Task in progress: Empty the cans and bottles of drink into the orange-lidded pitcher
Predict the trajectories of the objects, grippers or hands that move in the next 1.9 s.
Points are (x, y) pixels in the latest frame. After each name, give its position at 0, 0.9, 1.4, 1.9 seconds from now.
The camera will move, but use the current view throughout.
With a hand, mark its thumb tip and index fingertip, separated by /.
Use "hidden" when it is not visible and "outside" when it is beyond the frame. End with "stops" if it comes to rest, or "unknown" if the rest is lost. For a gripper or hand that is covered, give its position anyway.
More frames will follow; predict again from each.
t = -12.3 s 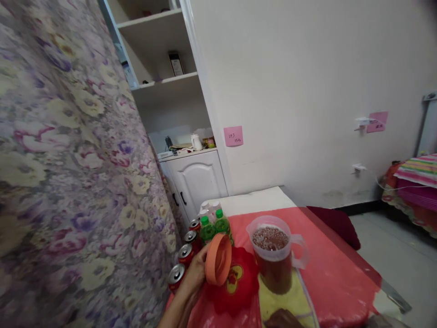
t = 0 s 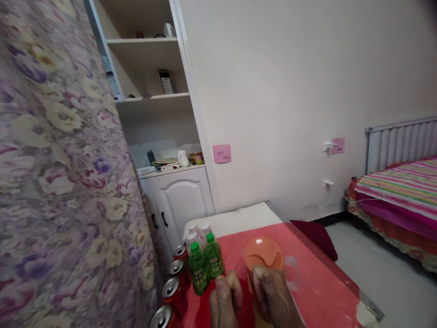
left hand: (218, 273)/(237, 305) (218, 247)/(233, 276) stops
right hand: (258, 274)/(257, 307) (264, 237)/(262, 272) (262, 234)/(263, 268) (260, 234)/(264, 268)

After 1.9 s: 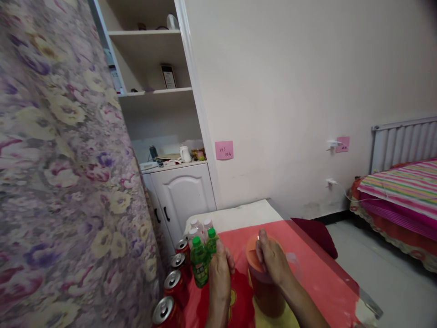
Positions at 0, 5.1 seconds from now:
red drink can: (167, 314) (228, 287)
left hand: (218, 239)/(233, 267) (233, 303)/(224, 274)

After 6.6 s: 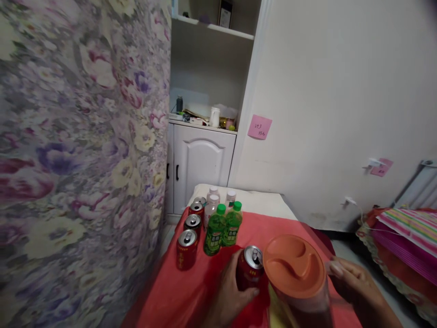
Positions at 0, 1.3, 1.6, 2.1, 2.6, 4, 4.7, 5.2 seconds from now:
clear plastic pitcher: (301, 298) (302, 299) (304, 299) (306, 300) (306, 301) (310, 302) (313, 303) (313, 302)
right hand: (331, 263)/(347, 286) (327, 260)/(350, 282) (328, 260)/(347, 283) (330, 261)/(346, 285) (328, 260)/(349, 284) (331, 259)/(353, 285) (332, 257)/(356, 281) (332, 256)/(356, 281)

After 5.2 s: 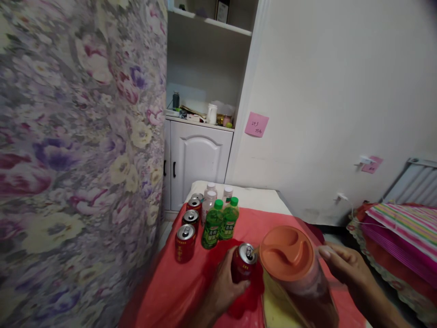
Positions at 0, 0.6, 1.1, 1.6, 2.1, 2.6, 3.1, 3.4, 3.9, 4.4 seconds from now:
orange pitcher lid: (287, 252) (287, 253) (288, 254) (287, 254) (287, 255) (287, 255) (286, 255) (285, 256) (281, 257) (278, 257)
clear plastic pitcher: (303, 287) (304, 288) (305, 288) (305, 289) (305, 291) (305, 291) (305, 292) (304, 292) (297, 293) (291, 293)
right hand: (321, 246)/(341, 267) (321, 246)/(343, 266) (322, 246)/(344, 266) (321, 247)/(342, 266) (319, 247)/(341, 267) (319, 247)/(341, 267) (319, 247)/(341, 267) (318, 248)/(341, 268) (313, 251)/(336, 271) (312, 254)/(332, 273)

